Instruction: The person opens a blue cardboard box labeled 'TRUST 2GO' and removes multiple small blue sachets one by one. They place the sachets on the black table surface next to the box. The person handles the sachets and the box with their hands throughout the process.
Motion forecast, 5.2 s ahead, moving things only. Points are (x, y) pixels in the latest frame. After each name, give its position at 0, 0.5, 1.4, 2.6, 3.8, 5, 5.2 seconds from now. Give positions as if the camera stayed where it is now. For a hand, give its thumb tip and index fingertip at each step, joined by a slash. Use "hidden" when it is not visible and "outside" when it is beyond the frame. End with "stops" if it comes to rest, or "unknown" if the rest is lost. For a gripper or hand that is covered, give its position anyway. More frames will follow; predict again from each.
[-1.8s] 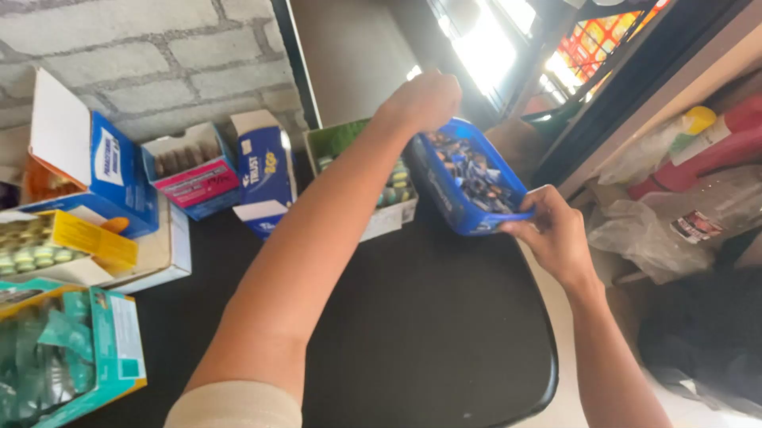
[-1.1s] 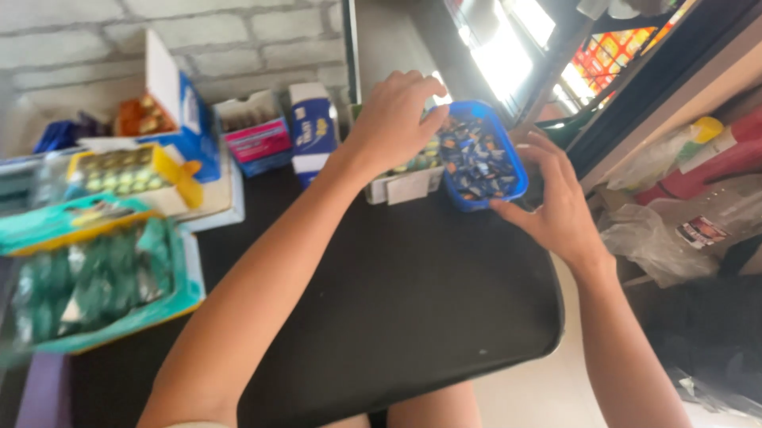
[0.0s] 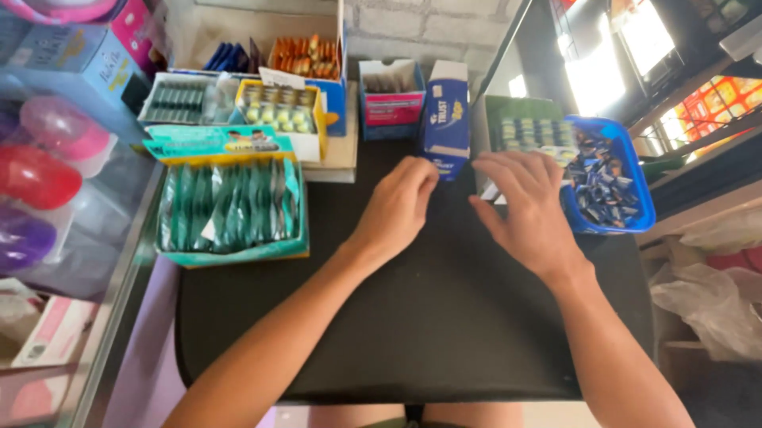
blue TRUST 2GO cardboard box: (446, 121) (452, 123) (432, 216) (476, 274) (476, 288) (506, 301) (506, 303)
left hand: (432, 183)/(430, 179) (465, 172)/(447, 153) (404, 212)/(393, 200) (438, 227)/(448, 181) (434, 298)/(452, 238) (460, 317)/(467, 260) (464, 318)/(473, 250)
right hand: (475, 201)/(477, 162) (473, 210)/(476, 167) (451, 237)/(445, 198) (498, 212)/(500, 186) (474, 278)/(457, 258) (475, 293)/(469, 279) (482, 279)/(477, 267)

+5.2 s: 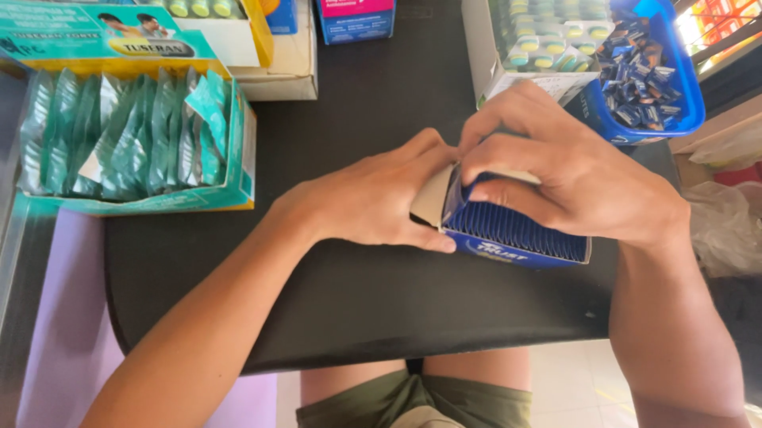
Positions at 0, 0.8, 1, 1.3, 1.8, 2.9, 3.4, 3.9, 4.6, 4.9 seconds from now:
blue TRUST 2GO sachet: (457, 193) (494, 85) (493, 81) (441, 103) (442, 176) (480, 109) (482, 114) (481, 118) (476, 100) (484, 106)
left hand: (451, 252)/(465, 164) (464, 146)/(461, 128) (458, 140)/(451, 126) (454, 130)/(438, 58) (451, 173)/(449, 135) (468, 155)/(418, 53) (466, 153)/(423, 67) (464, 160)/(426, 74) (443, 137)/(420, 93) (449, 135)/(430, 135)
right hand: (477, 200)/(471, 182) (542, 64)/(535, 57) (544, 68)/(535, 71) (492, 106)/(502, 88) (465, 175)/(496, 161) (542, 102)/(556, 60) (539, 104)/(553, 63) (536, 106)/(553, 69) (527, 105)/(536, 85) (521, 103)/(525, 73)

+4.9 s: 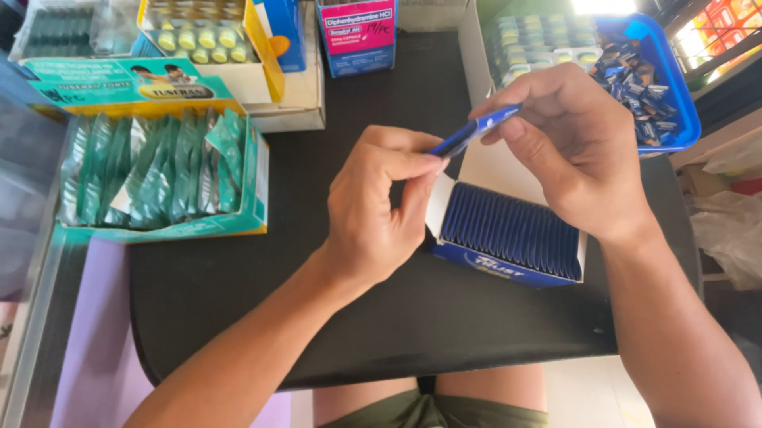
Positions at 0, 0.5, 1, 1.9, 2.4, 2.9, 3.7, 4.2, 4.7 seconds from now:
blue TRUST 2GO sachet: (474, 131) (470, 129) (490, 155) (484, 161) (472, 138) (481, 140) (483, 186) (475, 187) (471, 198)
left hand: (443, 158)/(425, 159) (436, 162)/(406, 142) (464, 185)/(436, 150) (455, 189)/(429, 159) (411, 153)/(408, 102) (454, 182)/(445, 190) (495, 230)/(498, 218) (484, 235)/(481, 228) (482, 239)/(479, 232)
right hand: (509, 127)/(510, 100) (518, 130)/(519, 106) (510, 158)/(507, 123) (505, 174)/(498, 149) (482, 179)/(511, 86) (515, 155)/(558, 30) (501, 144)/(516, 151) (497, 143)/(505, 154) (497, 150)/(511, 169)

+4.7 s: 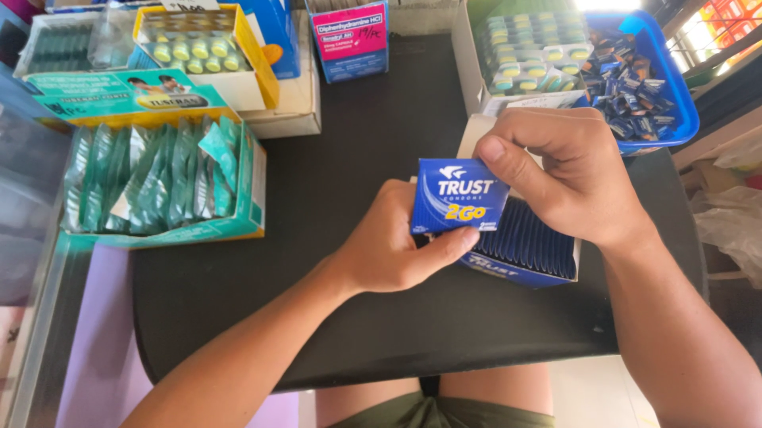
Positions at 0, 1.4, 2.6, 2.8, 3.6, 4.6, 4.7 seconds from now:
blue TRUST 2GO cardboard box: (522, 246) (522, 246) (522, 246) (522, 246) (507, 239) (523, 259) (526, 265)
blue TRUST 2GO sachet: (460, 196) (461, 207) (427, 133) (377, 138) hidden (379, 173) (379, 173)
left hand: (472, 238)/(468, 230) (470, 254)/(473, 237) (416, 151)/(420, 109) (384, 146)/(360, 173) (429, 187)/(418, 191) (466, 214)/(459, 209) (465, 215)/(458, 209)
right hand: (484, 147)/(499, 166) (478, 155)/(483, 169) (498, 143)/(494, 97) (488, 180)/(478, 165) (495, 226)/(474, 213) (503, 223)/(484, 210) (500, 221)/(485, 211)

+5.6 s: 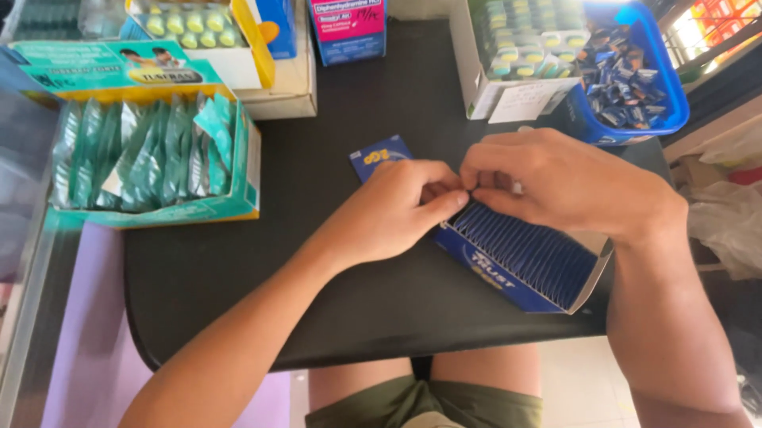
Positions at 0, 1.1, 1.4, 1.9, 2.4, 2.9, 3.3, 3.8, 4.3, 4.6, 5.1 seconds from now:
blue TRUST 2GO cardboard box: (520, 256) (510, 247) (517, 242) (517, 242) (512, 256) (519, 247) (511, 263) stops
blue TRUST 2GO sachet: hidden (466, 177) (476, 106) (378, 126) (382, 162) stops
left hand: (465, 198)/(462, 196) (439, 209)/(453, 198) (444, 149)/(447, 151) (355, 114)/(347, 88) (427, 155)/(423, 154) (440, 192)/(431, 190) (448, 196)/(441, 194) (439, 191)/(433, 187) (448, 191)/(445, 187) stops
right hand: (479, 202)/(475, 183) (492, 149)/(492, 136) (517, 86)/(533, 45) (466, 163)/(460, 146) (484, 194)/(474, 179) (481, 194)/(471, 182) (488, 198)/(475, 184) (483, 222)/(475, 209) (470, 212)/(468, 192) (485, 222)/(468, 191) (489, 232)/(469, 203)

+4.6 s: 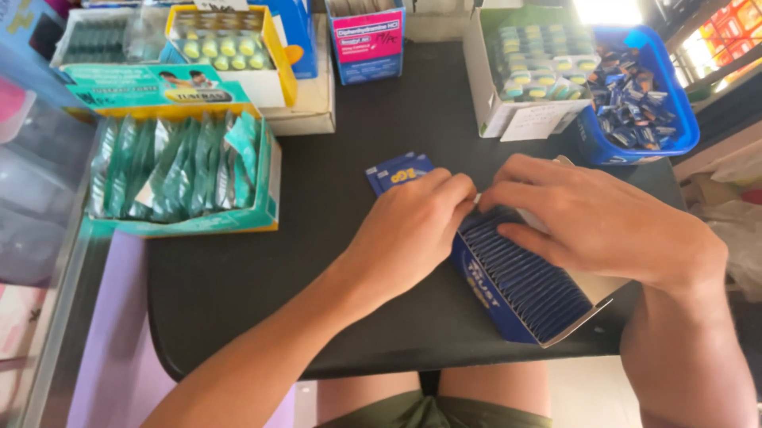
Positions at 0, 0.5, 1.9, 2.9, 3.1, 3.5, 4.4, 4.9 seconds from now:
blue TRUST 2GO cardboard box: (522, 279) (522, 278) (532, 265) (516, 292) (514, 293) (522, 294) (535, 280) (555, 275)
blue TRUST 2GO sachet: hidden hidden (409, 178) (384, 165) stops
blue TRUST 2GO sachet: hidden hidden hidden hidden hidden hidden (409, 138) (390, 157)
left hand: (469, 204)/(464, 203) (469, 203)/(464, 201) (416, 200)/(407, 157) (490, 226)/(488, 215) (492, 230)/(488, 220) (486, 239)/(485, 224) (392, 149)/(397, 105) (367, 146)/(373, 129)
right hand: (506, 238)/(490, 207) (511, 249)/(493, 218) (500, 233)/(500, 201) (524, 241)/(516, 227) (525, 245)/(518, 229) (513, 249)/(500, 230) (493, 210)/(491, 184) (543, 226)/(525, 213)

